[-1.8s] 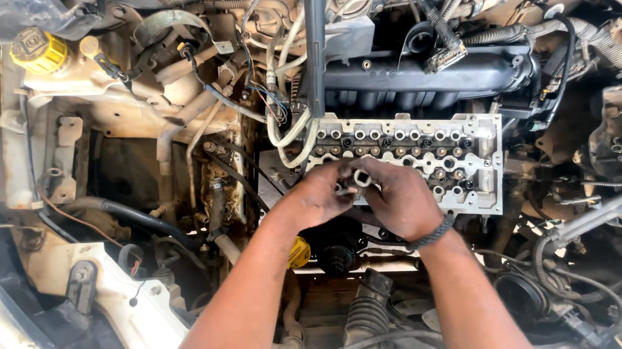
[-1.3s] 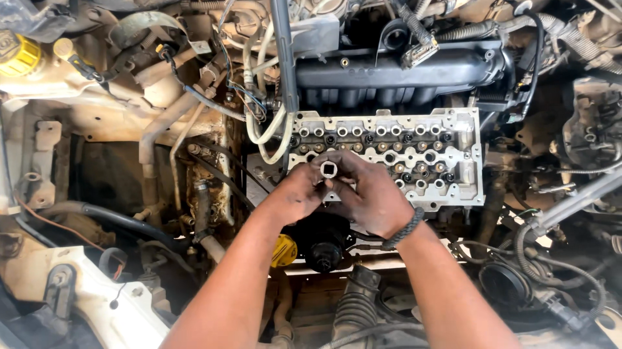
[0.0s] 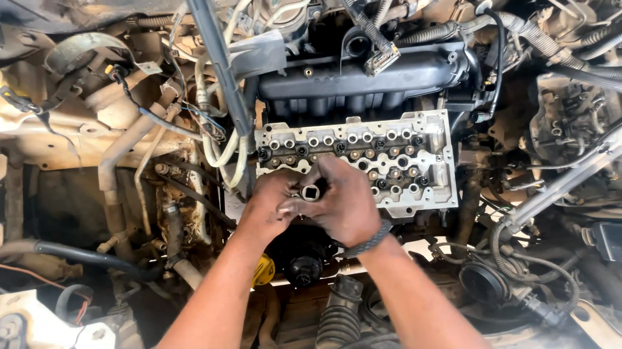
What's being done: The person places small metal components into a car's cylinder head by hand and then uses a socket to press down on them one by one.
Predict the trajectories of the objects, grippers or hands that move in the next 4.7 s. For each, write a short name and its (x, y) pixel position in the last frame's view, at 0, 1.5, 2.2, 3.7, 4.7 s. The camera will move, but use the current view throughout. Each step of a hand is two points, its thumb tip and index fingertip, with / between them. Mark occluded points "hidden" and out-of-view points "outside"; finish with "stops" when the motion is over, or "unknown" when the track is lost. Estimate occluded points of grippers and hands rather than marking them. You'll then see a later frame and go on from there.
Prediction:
steel socket: (310, 193) (299, 191) (311, 196) (291, 185) hidden
left hand: (301, 203)/(304, 188) (306, 203)/(316, 181) (302, 192)/(305, 189) (291, 181)/(297, 166) (292, 152)/(311, 152)
right hand: (287, 211)/(302, 187) (291, 207)/(298, 182) (292, 206)/(302, 188) (288, 190)/(311, 174) (298, 172)/(311, 145)

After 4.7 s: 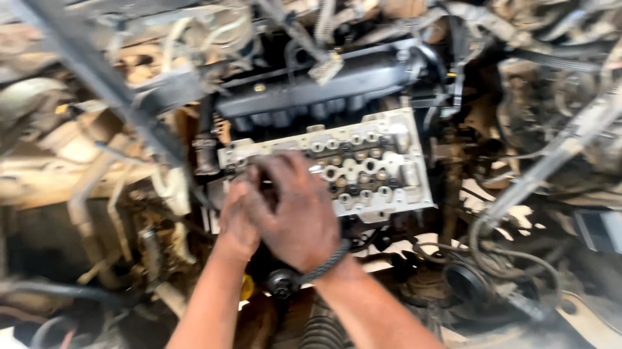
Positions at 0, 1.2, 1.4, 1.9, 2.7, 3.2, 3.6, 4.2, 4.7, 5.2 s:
steel socket: hidden (269, 198) (269, 209) (279, 211) (262, 211) (263, 204) (261, 209) (266, 206) (265, 211) (255, 200)
left hand: (249, 171)/(271, 167) (273, 190)/(285, 184) (274, 197)/(289, 193) (271, 196)/(281, 197) (247, 235)/(253, 205) (224, 237)/(229, 209) (220, 223)/(227, 215) (210, 217)/(222, 221) (228, 231)/(230, 209) (247, 204)/(278, 196)
right hand: (242, 194)/(256, 165) (251, 212)/(262, 189) (257, 226)/(242, 201) (252, 227)/(256, 196) (258, 216)/(265, 200) (284, 218)/(298, 213) (294, 227)/(287, 208) (260, 205)/(287, 208) (260, 203)/(281, 209) (229, 205)/(271, 197)

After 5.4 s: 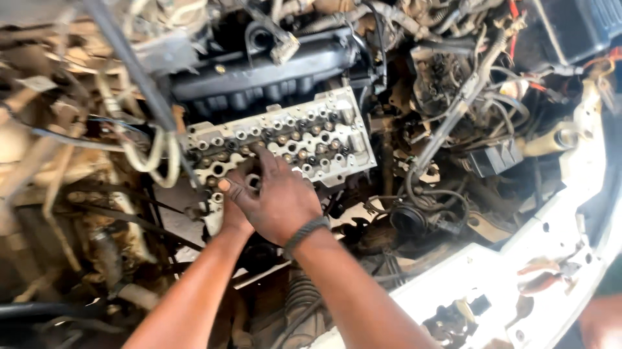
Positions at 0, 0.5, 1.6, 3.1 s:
steel socket: (253, 181) (237, 174) (257, 137) (247, 132)
left hand: (272, 176)/(264, 165) (254, 151)/(252, 170) (279, 125)/(277, 142) (264, 129)/(262, 141)
right hand: (227, 186)/(267, 149) (428, 217)/(443, 209) (429, 212)/(436, 212) (435, 205)/(442, 206)

